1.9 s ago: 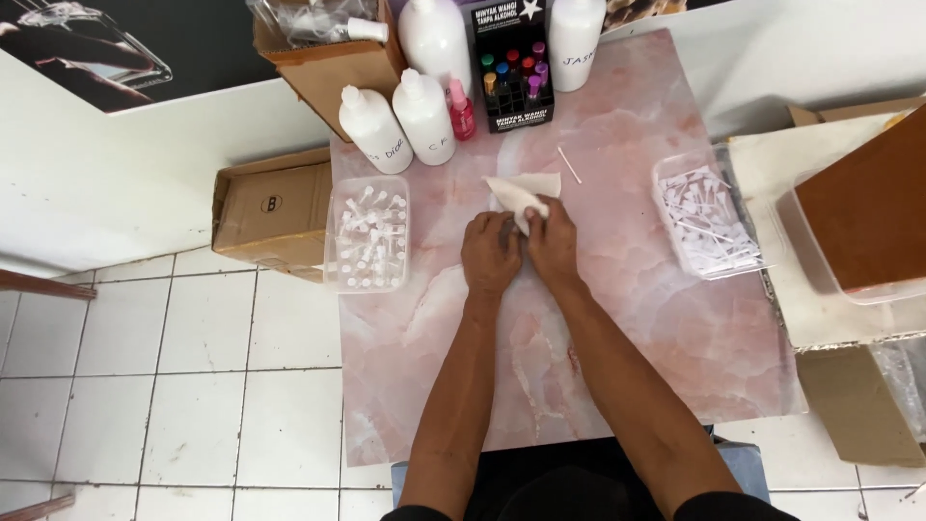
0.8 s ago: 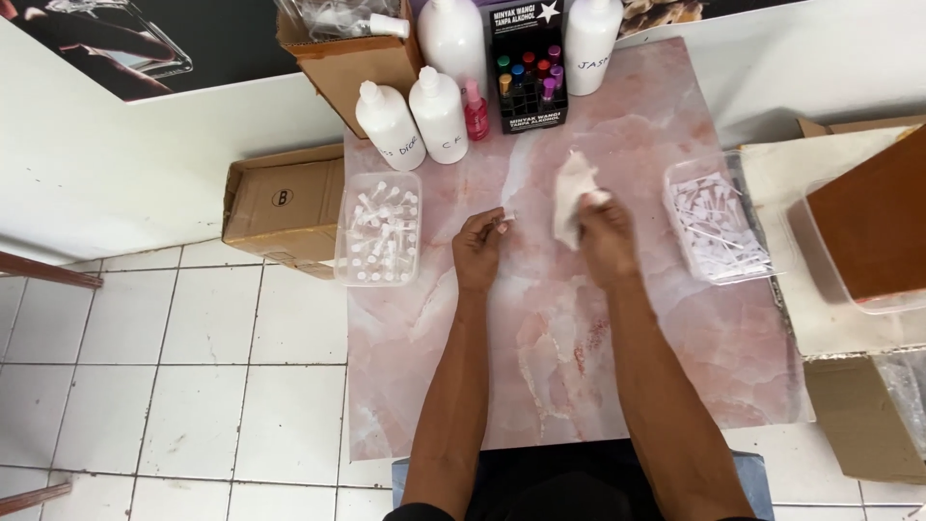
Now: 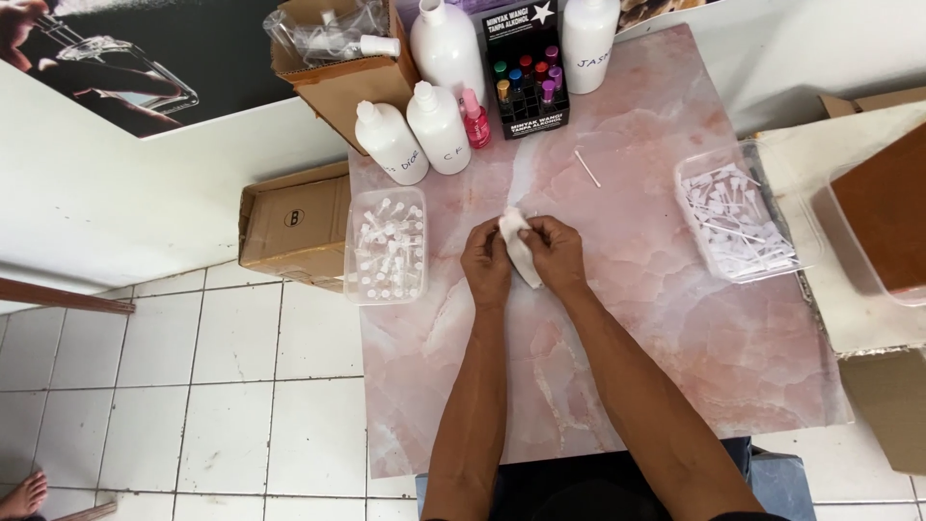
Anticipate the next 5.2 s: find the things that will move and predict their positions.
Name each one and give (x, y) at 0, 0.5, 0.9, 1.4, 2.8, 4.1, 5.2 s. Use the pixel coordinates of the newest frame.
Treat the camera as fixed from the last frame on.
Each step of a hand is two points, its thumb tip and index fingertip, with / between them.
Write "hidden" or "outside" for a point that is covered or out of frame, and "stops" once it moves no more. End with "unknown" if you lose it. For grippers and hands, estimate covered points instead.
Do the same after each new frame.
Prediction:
white cloth: (518, 243) (521, 237) (524, 223) (508, 224) (517, 231) (494, 251) (501, 238)
left hand: (505, 232)/(503, 217) (525, 235)/(518, 223) (529, 238)/(523, 226) (499, 233)/(499, 215) (511, 240)/(502, 224) (517, 245)/(512, 238) (511, 247)/(503, 237)
right hand: (522, 230)/(520, 226) (521, 227)/(522, 217) (526, 214)/(529, 226) (515, 235)/(505, 217) (540, 207)/(518, 208) (535, 208)/(534, 200) (520, 220)/(513, 218)

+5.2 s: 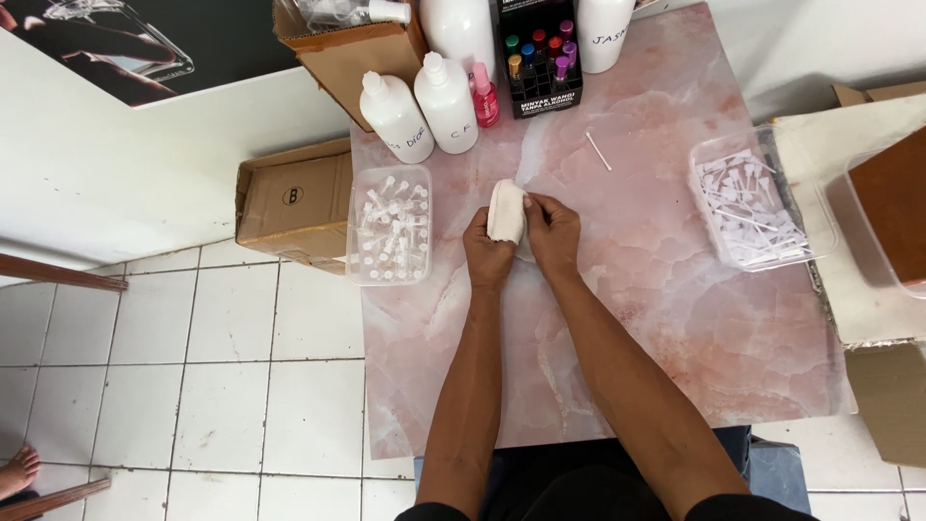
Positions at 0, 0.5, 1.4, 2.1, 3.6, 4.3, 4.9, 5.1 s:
white cloth: (508, 214) (510, 214) (519, 222) (508, 216) (583, 192) (533, 216) (517, 218) (528, 219)
small clear vial: hidden hidden hidden hidden (502, 206) (513, 222) hidden hidden
left hand: (517, 224)/(510, 213) (519, 218)/(509, 206) (525, 222)/(520, 206) (513, 219)/(506, 198) (489, 206)/(494, 208) (503, 209)/(508, 214) (524, 221)/(522, 204) (525, 223)/(523, 208)
right hand: (527, 197)/(521, 195) (527, 201)/(522, 197) (531, 204)/(526, 199) (522, 221)/(514, 201) (592, 191)/(583, 189) (534, 222)/(533, 215) (533, 217)/(526, 211) (537, 212)/(530, 205)

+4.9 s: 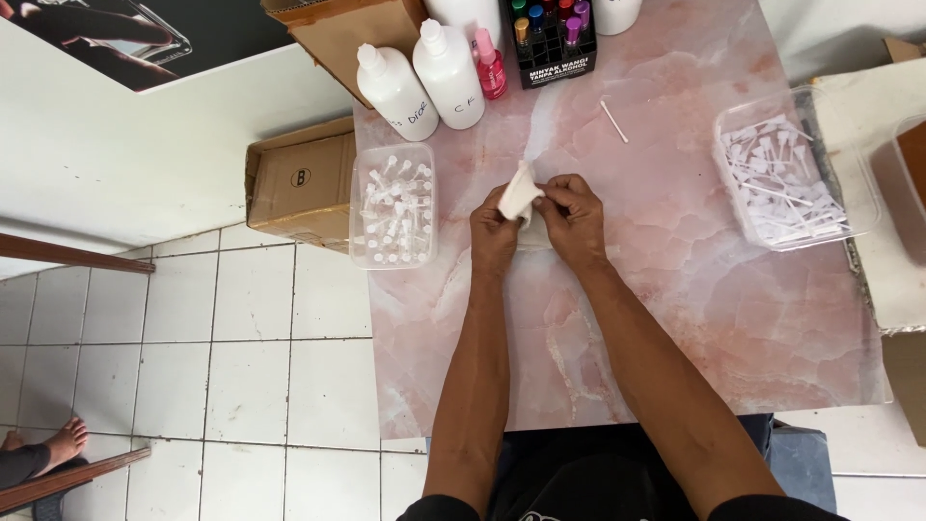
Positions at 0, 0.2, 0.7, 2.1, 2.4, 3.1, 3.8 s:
white cloth: (521, 197) (533, 197) (535, 200) (518, 180) (526, 160) (525, 156) (525, 163)
left hand: (529, 200)/(527, 181) (530, 202)/(528, 185) (531, 210)/(528, 188) (521, 194)/(516, 168) (531, 167)/(523, 146) (520, 169)/(509, 148) (527, 175)/(524, 158)
right hand: (538, 196)/(530, 189) (542, 190)/(535, 183) (549, 184)/(541, 182) (538, 180)/(527, 170) (544, 160)/(543, 143) (537, 156)/(533, 155) (533, 158)/(531, 148)

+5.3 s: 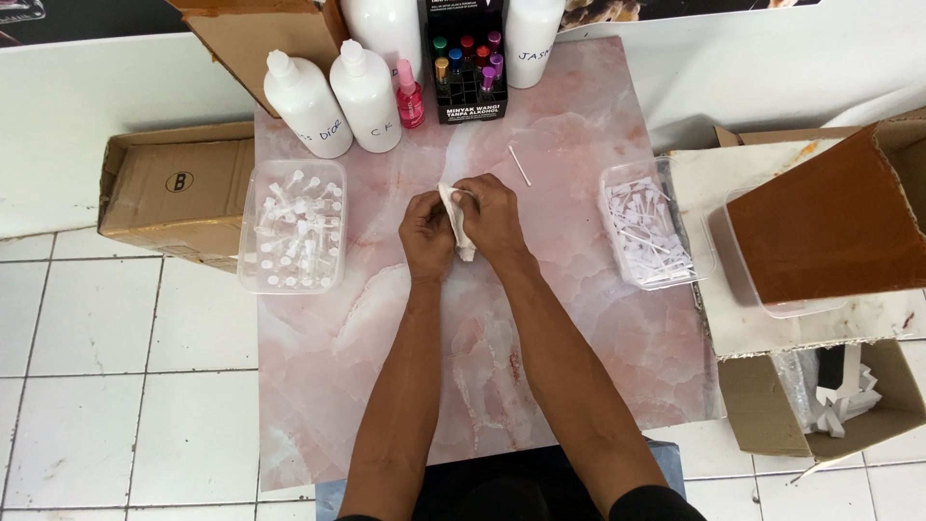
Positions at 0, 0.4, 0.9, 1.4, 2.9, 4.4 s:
white cloth: (456, 220) (452, 198) (451, 192) (451, 218) (462, 215) (449, 214)
left hand: (453, 203)/(450, 191) (447, 202)/(450, 184) (446, 202)/(449, 187) (444, 199)/(448, 199) (437, 199)/(445, 202) (430, 209)/(442, 204)
right hand: (455, 190)/(453, 185) (460, 192)/(455, 178) (457, 203)/(447, 180) (460, 197)/(448, 191) (475, 193)/(463, 188) (459, 206)/(456, 188)

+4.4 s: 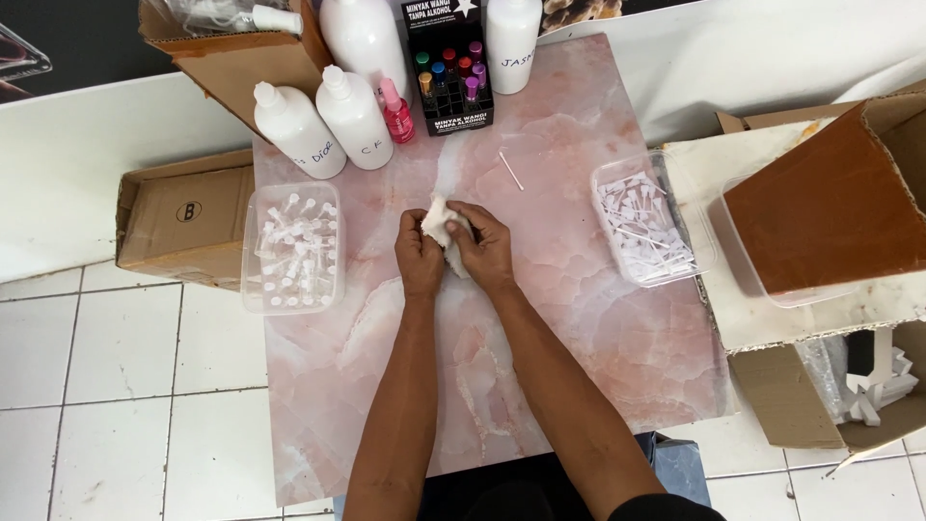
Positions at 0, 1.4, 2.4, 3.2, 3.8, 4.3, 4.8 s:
left hand: (422, 224)/(434, 217) (438, 216)/(434, 208) (420, 218)/(412, 198) (450, 236)/(448, 213) (444, 223)/(431, 206) (439, 220)/(442, 211) (441, 221)/(439, 213)
right hand: (450, 219)/(446, 202) (448, 222)/(444, 202) (447, 224)/(440, 227) (463, 213)/(453, 209) (452, 220)/(442, 209) (452, 226)/(441, 212) (452, 220)/(448, 202)

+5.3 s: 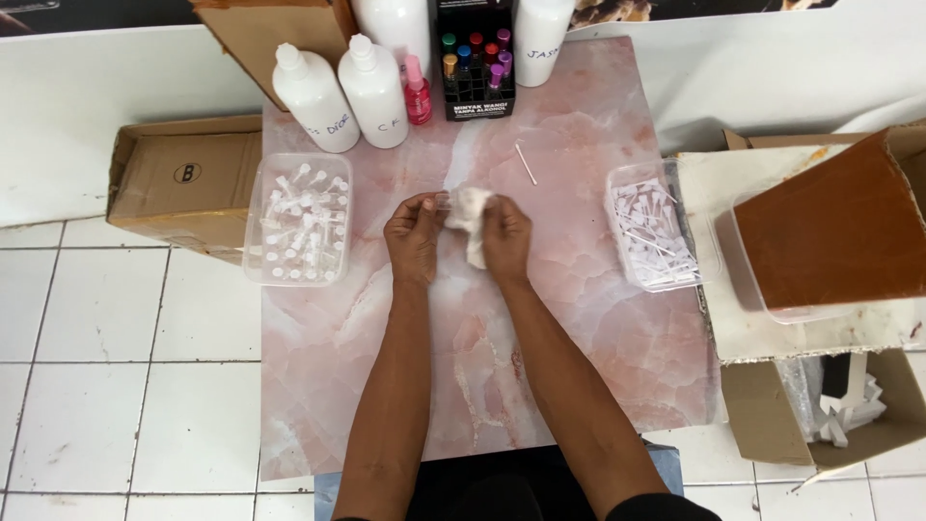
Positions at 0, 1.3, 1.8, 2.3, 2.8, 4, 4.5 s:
white cloth: (470, 219) (471, 216) (465, 216) (470, 239) (473, 243) (471, 250) (471, 250)
small clear vial: (440, 204) (438, 195) (443, 197) (428, 206) hidden (453, 203) (457, 214)
white cotton swab: (525, 164) (525, 164) (525, 164) (525, 164) (525, 164) (478, 205) (471, 211)
left hand: (434, 196)/(435, 194) (450, 206)/(427, 183) (449, 205)/(437, 189) (430, 202)/(416, 191) (451, 207)/(445, 194) (449, 211)/(452, 194) (460, 216)/(460, 192)
right hand: (486, 203)/(475, 202) (486, 198)/(478, 186) (477, 199)/(472, 186) (481, 212)/(475, 204) (479, 224)/(482, 219) (496, 206)/(494, 211) (497, 207)/(483, 209)

